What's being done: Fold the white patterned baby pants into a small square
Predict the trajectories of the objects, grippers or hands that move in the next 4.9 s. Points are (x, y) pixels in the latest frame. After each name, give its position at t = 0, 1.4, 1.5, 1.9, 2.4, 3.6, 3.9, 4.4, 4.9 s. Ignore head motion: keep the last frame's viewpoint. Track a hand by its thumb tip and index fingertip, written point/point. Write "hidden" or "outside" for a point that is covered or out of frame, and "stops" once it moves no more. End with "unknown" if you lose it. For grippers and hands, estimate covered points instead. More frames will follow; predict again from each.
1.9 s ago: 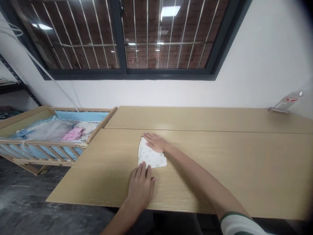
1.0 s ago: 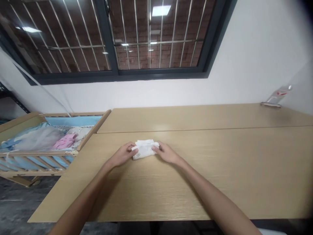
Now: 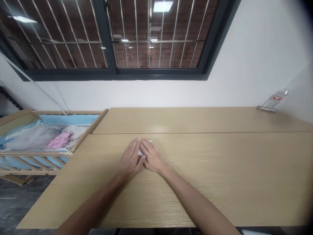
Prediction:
white patterned baby pants: (142, 149) (143, 149) (143, 150) (141, 149) (143, 152) (144, 164) stops
left hand: (142, 156)/(140, 141) (143, 159)/(137, 144) (142, 160)/(139, 147) (136, 158)/(138, 149) (134, 149)/(135, 148) (155, 190)/(150, 173) (156, 191)/(151, 177) (157, 190)/(151, 173) (136, 167)/(131, 169)
right hand: (142, 155)/(140, 142) (146, 157)/(150, 139) (147, 158)/(148, 141) (151, 154)/(146, 147) (151, 149)/(152, 140) (143, 164)/(136, 157) (138, 175)/(130, 168) (145, 154)/(141, 144) (154, 146)/(152, 141)

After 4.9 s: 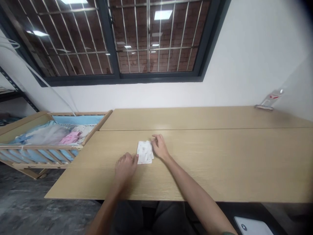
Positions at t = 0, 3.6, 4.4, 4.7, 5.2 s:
white patterned baby pants: (145, 152) hidden (149, 167) (150, 168) (150, 160)
right hand: (153, 140)/(151, 135) (145, 191)/(135, 189) (162, 138)/(159, 136) (161, 144)/(157, 142) (162, 139)/(158, 137)

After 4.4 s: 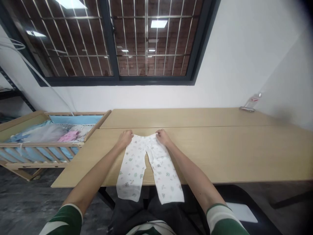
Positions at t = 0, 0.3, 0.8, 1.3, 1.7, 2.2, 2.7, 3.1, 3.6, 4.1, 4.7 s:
white patterned baby pants: (148, 157) (149, 158) (148, 152) (146, 150) (146, 151) (135, 153) (129, 157) (126, 157) (120, 154) stops
left hand: (133, 135)/(133, 135) (139, 144)/(137, 141) (141, 139)/(140, 134) (173, 169)/(165, 168) (174, 176)/(171, 178) (153, 168)/(153, 180) (126, 171)/(123, 182) (120, 178)/(120, 178) (137, 193)/(133, 181) (139, 194)/(135, 177) (147, 194)/(142, 178)
right hand: (159, 135)/(156, 133) (158, 140)/(154, 139) (158, 135)/(155, 134) (159, 133)/(160, 131) (160, 133)/(161, 131) (148, 125)/(150, 124) (132, 131)/(134, 128) (131, 135)/(131, 133) (117, 182)/(108, 172) (127, 148)/(125, 141) (134, 137)/(134, 131)

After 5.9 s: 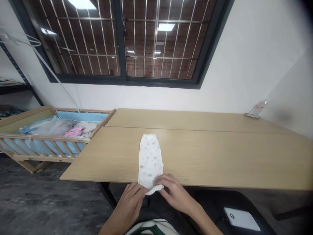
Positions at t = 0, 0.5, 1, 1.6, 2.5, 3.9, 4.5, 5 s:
white patterned baby pants: (150, 163) (151, 156) (153, 151) (151, 149) (150, 152) (149, 145) stops
left hand: (140, 194)/(150, 192) (143, 147)/(144, 144) (150, 142)/(147, 136) (154, 174)/(151, 165) (141, 164)/(143, 163) (141, 145)/(139, 141) (149, 150)/(142, 139) (145, 152)/(147, 142)
right hand: (161, 187)/(154, 186) (156, 148)/(157, 143) (156, 138)/(156, 136) (141, 162)/(136, 156) (151, 145)/(149, 142) (158, 141)/(159, 135) (154, 144)/(155, 137) (157, 150)/(153, 140)

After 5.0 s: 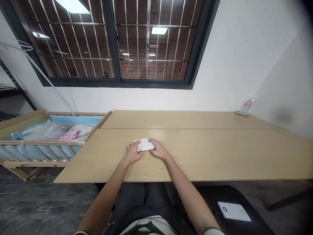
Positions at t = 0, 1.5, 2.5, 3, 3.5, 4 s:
white patterned baby pants: (145, 145) (142, 149) (143, 151) (115, 181) (97, 215) (103, 216)
left hand: (140, 152)/(142, 142) (152, 168)/(146, 158) (138, 152)/(132, 154) (111, 182)/(106, 184) unknown
right hand: (151, 149)/(148, 139) (139, 159)/(132, 155) (148, 144)/(146, 140) (119, 184)/(125, 179) (104, 203)/(109, 200) (108, 200)/(107, 205)

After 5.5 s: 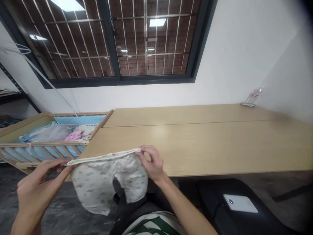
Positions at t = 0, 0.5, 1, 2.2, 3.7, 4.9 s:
white patterned baby pants: (111, 178) (149, 156) (149, 158) (148, 151) (137, 157) (134, 156)
left hand: (71, 164)/(67, 159) (133, 133)/(132, 133) (139, 145)/(139, 140) (179, 172)/(171, 167) (126, 174)/(124, 186) (145, 188)/(138, 171)
right hand: (138, 154)/(140, 150) (161, 131)/(160, 127) (161, 140)/(157, 139) (160, 130)/(160, 130) (133, 132)/(133, 131) (130, 141)/(129, 136)

